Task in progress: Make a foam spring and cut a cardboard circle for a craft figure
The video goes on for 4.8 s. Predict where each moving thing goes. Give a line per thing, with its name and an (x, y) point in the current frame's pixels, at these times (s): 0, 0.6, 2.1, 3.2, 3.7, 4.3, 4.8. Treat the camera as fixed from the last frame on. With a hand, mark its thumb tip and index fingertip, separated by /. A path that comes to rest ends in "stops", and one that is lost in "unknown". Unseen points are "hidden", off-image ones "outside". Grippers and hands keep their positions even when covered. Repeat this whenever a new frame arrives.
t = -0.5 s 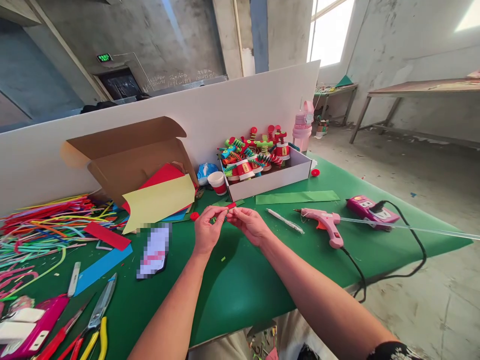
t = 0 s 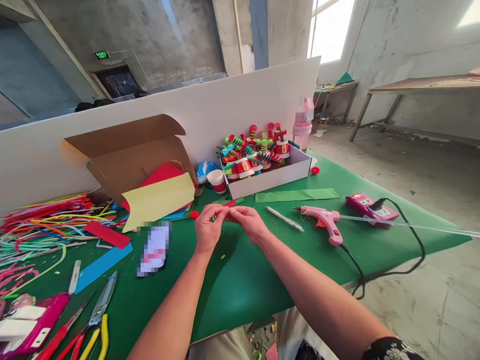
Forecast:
brown cardboard piece with round cutout: hidden hidden hidden hidden hidden (157, 180) (239, 261)
left hand: (225, 207)/(226, 210) (235, 240)/(248, 243) (195, 260)/(210, 256) (150, 166)/(150, 163) (148, 162)/(149, 165) (126, 197)/(116, 195) (213, 298)/(206, 277)
right hand: (229, 208)/(226, 213) (251, 192)/(245, 203) (217, 213)/(210, 211) (223, 223)/(210, 218) (222, 220)/(212, 220) (224, 203)/(215, 207) (262, 252)/(258, 240)

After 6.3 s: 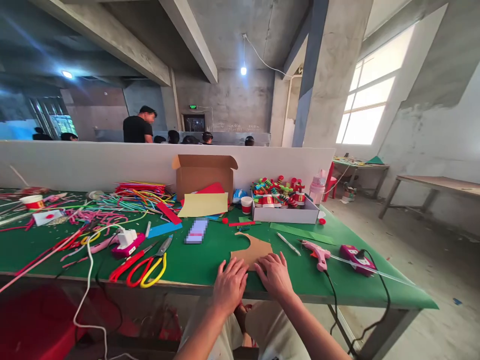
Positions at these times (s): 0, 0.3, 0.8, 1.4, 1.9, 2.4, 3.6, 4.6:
red and white paper cup: (247, 204) (247, 204) (247, 204) (246, 204) (245, 204) (251, 202) (242, 250) (240, 250)
left hand: (245, 274)/(250, 267) (239, 250)/(244, 248) (241, 198)/(242, 202) (245, 207)/(245, 206) (244, 201)/(243, 203) (247, 202)/(246, 206) (234, 278)/(237, 269) (228, 273)/(232, 271)
right hand: (256, 263)/(255, 265) (253, 258)/(253, 259) (254, 259)/(254, 261) (257, 257)/(254, 259) (257, 257)/(253, 259) (260, 247)/(260, 241) (237, 257)/(242, 244) (238, 256)/(241, 246)

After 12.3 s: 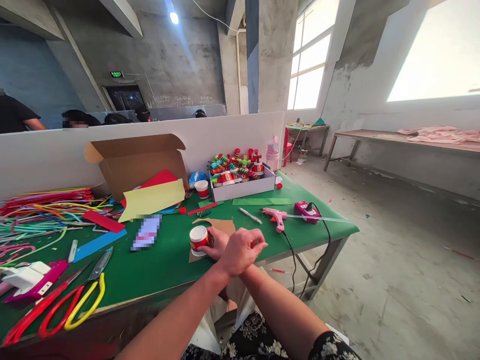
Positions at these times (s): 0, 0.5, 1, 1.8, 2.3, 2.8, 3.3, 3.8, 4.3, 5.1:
white pen: (251, 215) (256, 219) (226, 204) (170, 227) (181, 222) (182, 222) (179, 225) (172, 231) (167, 241) (169, 250)
left hand: (264, 246)/(269, 242) (243, 221)/(251, 218) (217, 213)/(220, 214) (182, 224)/(181, 227) (191, 222)/(189, 225) (192, 222)/(191, 225) (189, 225)/(188, 228) (184, 231)/(184, 233) (179, 238)/(180, 242) (180, 246)/(182, 249)

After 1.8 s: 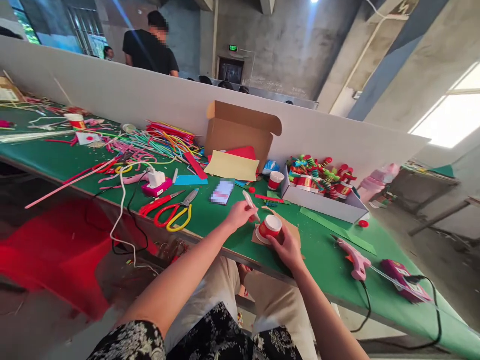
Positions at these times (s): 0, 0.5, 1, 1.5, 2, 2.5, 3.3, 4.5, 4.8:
white pen: (251, 205) (258, 205) (259, 206) (256, 207) (249, 209) (246, 216) (248, 226) (260, 236) (248, 217)
left hand: (258, 208)/(256, 210) (263, 210)/(260, 212) (263, 210)/(261, 213) (260, 211)/(259, 213) (255, 214)/(254, 216) (252, 219)/(251, 222) (253, 227)/(251, 230) (265, 238)/(263, 240) (257, 219)/(253, 218)

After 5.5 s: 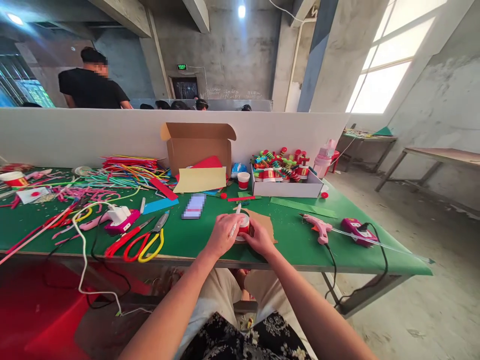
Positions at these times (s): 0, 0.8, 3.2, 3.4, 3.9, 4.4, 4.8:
white pen: (237, 212) (251, 209) (242, 204) (244, 205) (246, 205) (248, 206) (252, 208)
left hand: (240, 221)/(247, 218) (234, 232)/(247, 207) unknown
right hand: (239, 232)/(239, 220) (254, 203)/(252, 203) (237, 211)/(239, 215) (239, 212)/(240, 215) (241, 216)/(242, 218) (243, 217)/(243, 219) (246, 217)/(246, 220)

